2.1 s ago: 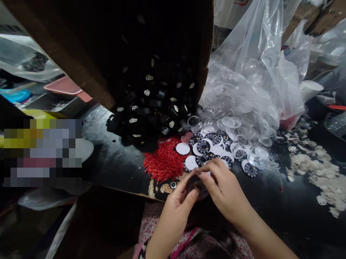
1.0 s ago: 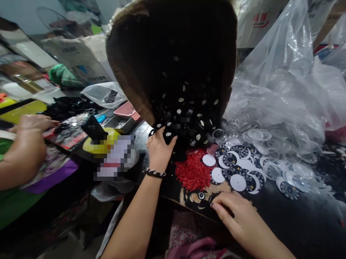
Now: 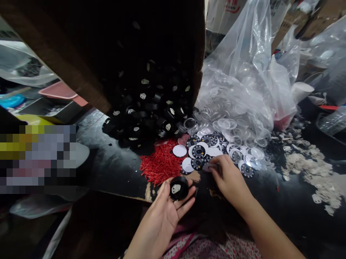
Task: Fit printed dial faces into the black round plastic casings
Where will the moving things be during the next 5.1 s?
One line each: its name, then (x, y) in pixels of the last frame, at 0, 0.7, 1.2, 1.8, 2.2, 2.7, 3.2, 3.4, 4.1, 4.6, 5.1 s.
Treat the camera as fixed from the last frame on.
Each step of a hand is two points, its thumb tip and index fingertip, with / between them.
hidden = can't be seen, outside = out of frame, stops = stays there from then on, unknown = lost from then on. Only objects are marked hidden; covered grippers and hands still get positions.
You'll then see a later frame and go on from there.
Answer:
black round plastic casing: (178, 189) (187, 182) (192, 189) (157, 189) (160, 175) (169, 174) (179, 178) (180, 180) (182, 191) (184, 183) (194, 185)
printed black dial face: (208, 166) (191, 184) (193, 191) (158, 188) (161, 175) (169, 173) (180, 179) (182, 181) (185, 182) (186, 183) (196, 185)
small red gauge needle: hidden hidden hidden hidden hidden (174, 182) (183, 183) hidden hidden hidden (196, 186)
left hand: (169, 180)/(180, 175) (181, 182)/(184, 172) (194, 191)/(194, 176) (158, 187)/(159, 177) (159, 177)/(158, 166) (166, 176)/(164, 163) (181, 182)/(181, 171) (182, 185)/(182, 174) (182, 195)/(184, 178) (178, 187)/(181, 177) (187, 187)/(188, 174)
right hand: (212, 169)/(207, 165) (197, 179)/(190, 176) (198, 183)/(197, 177) (178, 167)/(180, 166) (179, 167)/(180, 168) (181, 180)/(180, 185) (187, 182)/(188, 188) (189, 182)/(190, 191) (191, 193)/(197, 204) (191, 184)/(189, 189) (234, 157)/(233, 147)

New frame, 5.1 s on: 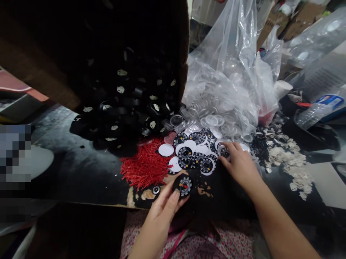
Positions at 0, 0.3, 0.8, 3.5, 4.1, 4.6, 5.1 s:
black round plastic casing: (183, 186) (185, 183) (183, 188) (158, 197) hidden hidden hidden
clear round plastic cover: (223, 150) (214, 157) (183, 188) (152, 201) hidden hidden hidden
left hand: (175, 188)/(176, 174) (176, 182)/(184, 177) (183, 189)/(182, 171) (145, 185)/(159, 181) (71, 251)/(65, 249) (86, 113)/(81, 108) (99, 141)/(94, 132)
right hand: (223, 154)/(222, 144) (215, 160)/(211, 157) (190, 173)/(184, 177) (156, 211)/(166, 206) (165, 203)/(166, 211) unknown

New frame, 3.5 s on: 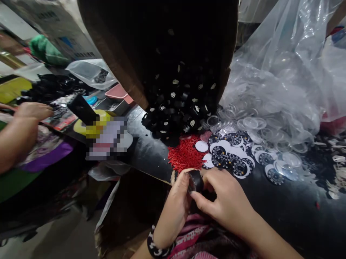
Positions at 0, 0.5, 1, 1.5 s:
left hand: (187, 170)/(196, 170) (140, 200)/(136, 198) (151, 112)/(148, 109) (157, 132)/(154, 126)
right hand: (194, 192)/(201, 190) (201, 189)/(200, 195) unknown

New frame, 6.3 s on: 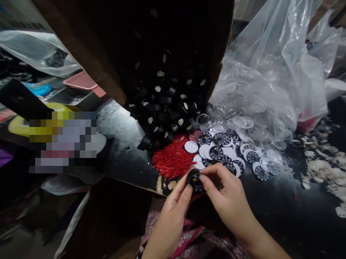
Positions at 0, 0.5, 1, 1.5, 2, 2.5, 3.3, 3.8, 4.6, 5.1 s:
black round plastic casing: (195, 180) (193, 182) (190, 181) (198, 182) (177, 192) (179, 173) (191, 174) (193, 179) (195, 179) (207, 182)
printed black dial face: (198, 182) (207, 180) (209, 183) (200, 186) (178, 193) (180, 173) (192, 174) (195, 183) (197, 179) (207, 182)
small red gauge needle: hidden hidden hidden hidden hidden hidden (194, 179) hidden hidden (206, 182)
left hand: (189, 183)/(192, 171) (186, 179)/(195, 175) (187, 178)/(191, 171) (196, 187)/(198, 174) (179, 197)/(179, 182) (178, 173)/(179, 164) (190, 177)/(188, 165) (195, 185)/(194, 175) (192, 182)/(193, 171) (197, 178)/(206, 175)
right hand: (205, 175)/(203, 176) (209, 172)/(214, 175) (213, 173)/(215, 176) (204, 179)/(209, 181) (198, 178)/(193, 176) (197, 162)/(198, 162) (200, 179)/(197, 183) (202, 184)/(204, 192) (204, 180)/(201, 185) (244, 148)/(247, 136)

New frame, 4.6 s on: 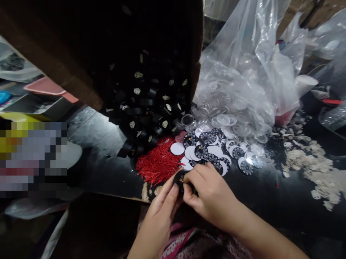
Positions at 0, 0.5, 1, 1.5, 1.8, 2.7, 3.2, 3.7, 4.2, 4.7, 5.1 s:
black round plastic casing: (181, 181) (192, 183) (189, 185) (188, 198) (182, 197) hidden hidden hidden hidden hidden hidden
printed black dial face: (182, 181) (192, 183) (189, 188) hidden hidden hidden hidden hidden hidden hidden hidden
clear round plastic cover: hidden (232, 141) (189, 182) (189, 204) hidden hidden hidden hidden hidden hidden hidden
black round plastic casing: hidden hidden hidden hidden hidden (121, 151) (159, 193) (170, 191) (172, 177) (187, 182) (187, 186)
printed black dial face: hidden hidden hidden hidden hidden hidden hidden (208, 152) (198, 173) (189, 185) (188, 187)
left hand: (177, 184)/(179, 173) (182, 180)/(192, 176) (186, 184)/(190, 171) (193, 203)/(193, 182) (181, 202)/(185, 183) (127, 147)/(122, 136) (169, 194)/(163, 176) (166, 187)/(167, 180) (159, 168)/(173, 162) (181, 183)/(185, 170) (187, 186)/(189, 173)
right hand: (188, 182)/(186, 187) (229, 145)/(231, 132) (197, 185)/(186, 172) (193, 176)/(193, 194) (168, 198)/(182, 192) (172, 208)/(167, 211) (189, 185)/(180, 178) (211, 152)/(208, 147) (206, 168)/(199, 163) (196, 179)/(192, 181) (194, 183)/(191, 176)

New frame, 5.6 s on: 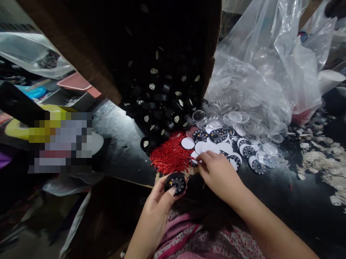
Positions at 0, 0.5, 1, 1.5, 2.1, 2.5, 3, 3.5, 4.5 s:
black round plastic casing: (175, 184) (177, 169) (176, 170) (188, 170) (189, 176) (190, 176) (195, 174) (198, 175) (192, 194)
printed black dial face: (176, 185) (178, 169) (176, 170) (189, 171) (190, 175) (191, 177) (197, 175) (198, 175) hidden
small red gauge needle: hidden hidden (191, 172) (192, 175) (192, 175) (192, 175) (195, 175) (198, 175) hidden
clear round plastic cover: hidden hidden hidden hidden hidden hidden hidden (265, 154) (192, 195)
left hand: (175, 184)/(176, 174) (171, 168)/(175, 160) (172, 168)/(174, 159) (191, 175)/(190, 164) (190, 181)/(189, 172) (191, 180)/(190, 165) (193, 180)/(191, 170) (189, 172)/(199, 170) (199, 197)/(199, 179)
right hand: (201, 163)/(197, 163) (192, 166)/(193, 165) (196, 171)/(195, 174) (198, 175)/(196, 181) (197, 182)/(202, 191) (200, 178)/(194, 177) (207, 174)/(205, 178) (267, 149)/(267, 145) (193, 171)/(198, 190)

